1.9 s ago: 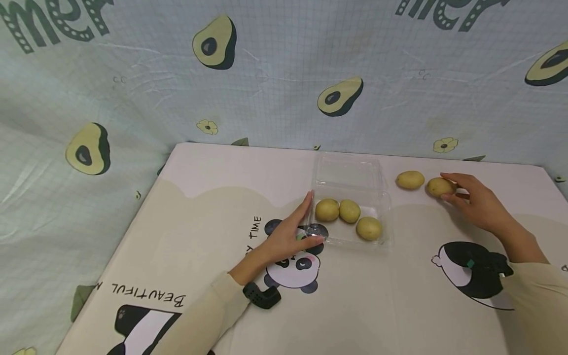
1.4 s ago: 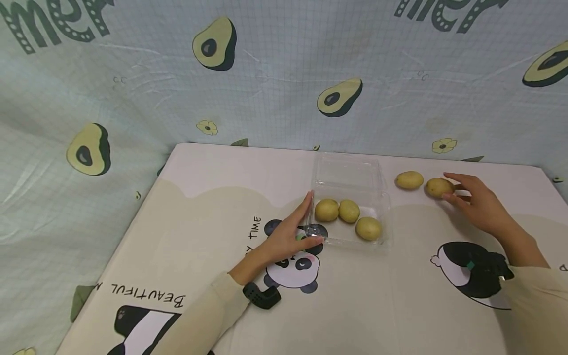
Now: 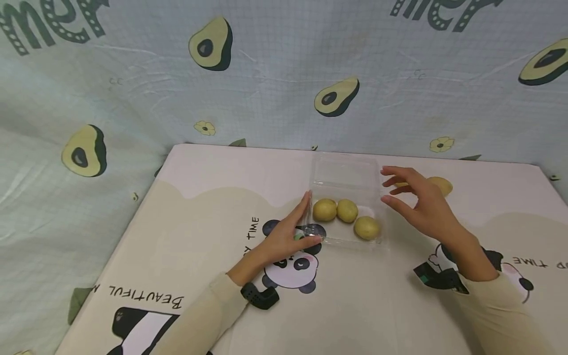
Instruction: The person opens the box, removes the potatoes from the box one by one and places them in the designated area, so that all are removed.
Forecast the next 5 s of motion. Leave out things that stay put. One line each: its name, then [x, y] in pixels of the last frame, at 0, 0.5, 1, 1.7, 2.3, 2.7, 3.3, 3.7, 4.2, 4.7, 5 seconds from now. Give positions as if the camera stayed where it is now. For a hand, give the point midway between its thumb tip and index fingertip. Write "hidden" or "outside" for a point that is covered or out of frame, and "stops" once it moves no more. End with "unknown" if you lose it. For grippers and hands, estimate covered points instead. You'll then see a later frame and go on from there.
yellow potato: [325, 210] [325, 210] [325, 210] [326, 209] [326, 211] [327, 214] [327, 216] [327, 217] [327, 215] [330, 210] [339, 204]
right hand: [381, 188] [348, 198] [330, 206] [325, 211] [324, 212] [324, 216] [322, 218] [322, 219] [323, 216] [327, 212] [336, 206]

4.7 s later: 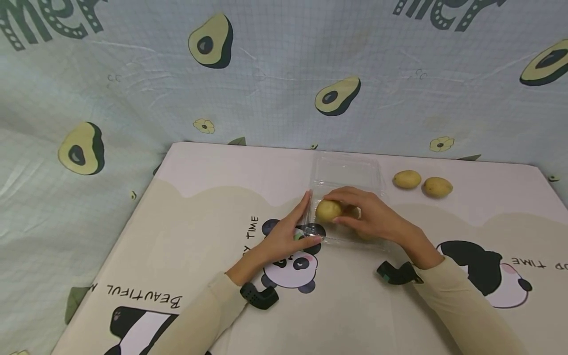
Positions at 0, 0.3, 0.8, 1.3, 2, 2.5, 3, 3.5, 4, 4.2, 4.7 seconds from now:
yellow potato: [329, 211] [338, 205] [363, 195] [385, 191] [411, 192] [412, 196] [406, 200] stops
right hand: [326, 212] [335, 207] [363, 198] [385, 195] [410, 194] [410, 197] [403, 202] stops

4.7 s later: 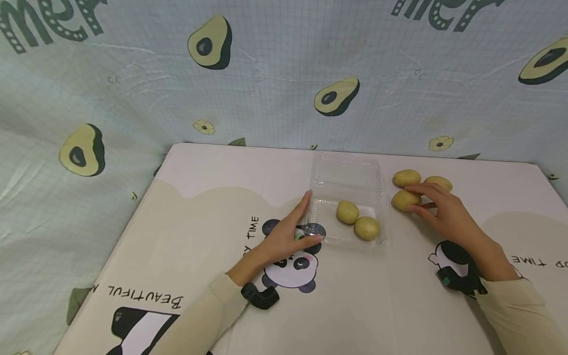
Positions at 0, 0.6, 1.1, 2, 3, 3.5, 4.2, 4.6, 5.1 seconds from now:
right hand: [405, 201] [404, 201] [406, 196] [375, 199] [345, 210] [340, 213] [336, 217] stops

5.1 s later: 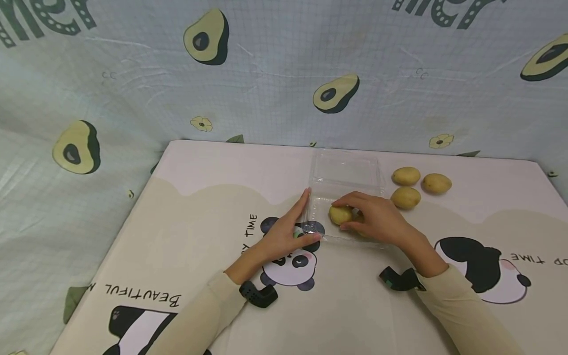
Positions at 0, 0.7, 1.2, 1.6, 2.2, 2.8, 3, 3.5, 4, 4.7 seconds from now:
yellow potato: [341, 214] [342, 214] [343, 211] [350, 203] [374, 195] [399, 192] [408, 190] [426, 191] [438, 194] [436, 203]
right hand: [333, 218] [333, 218] [336, 215] [344, 209] [368, 201] [392, 197] [402, 196] [420, 196] [433, 199] [428, 206]

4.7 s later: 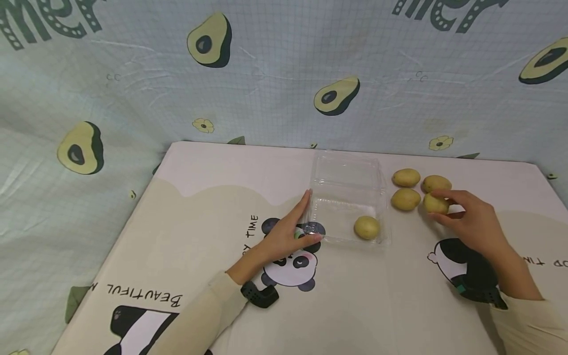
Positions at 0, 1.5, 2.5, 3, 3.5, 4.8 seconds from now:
right hand: [428, 207] [423, 208] [428, 197] [419, 195] [399, 199] [362, 220]

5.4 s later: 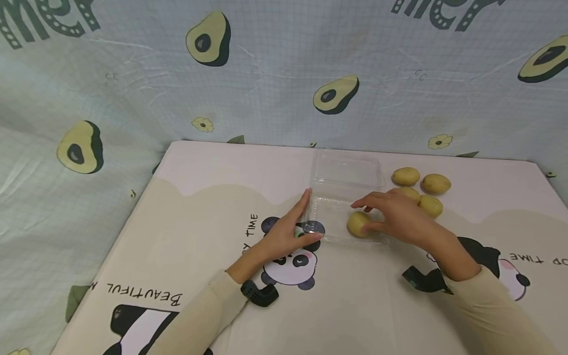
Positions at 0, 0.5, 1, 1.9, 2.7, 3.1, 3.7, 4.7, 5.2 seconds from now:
yellow potato: [359, 224] [355, 222] [353, 221] [355, 216] [377, 204] [398, 196] [435, 192] [462, 199] [461, 206]
right hand: [354, 221] [345, 222] [342, 225] [342, 219] [367, 209] [388, 203] [426, 195] [451, 197] [450, 203]

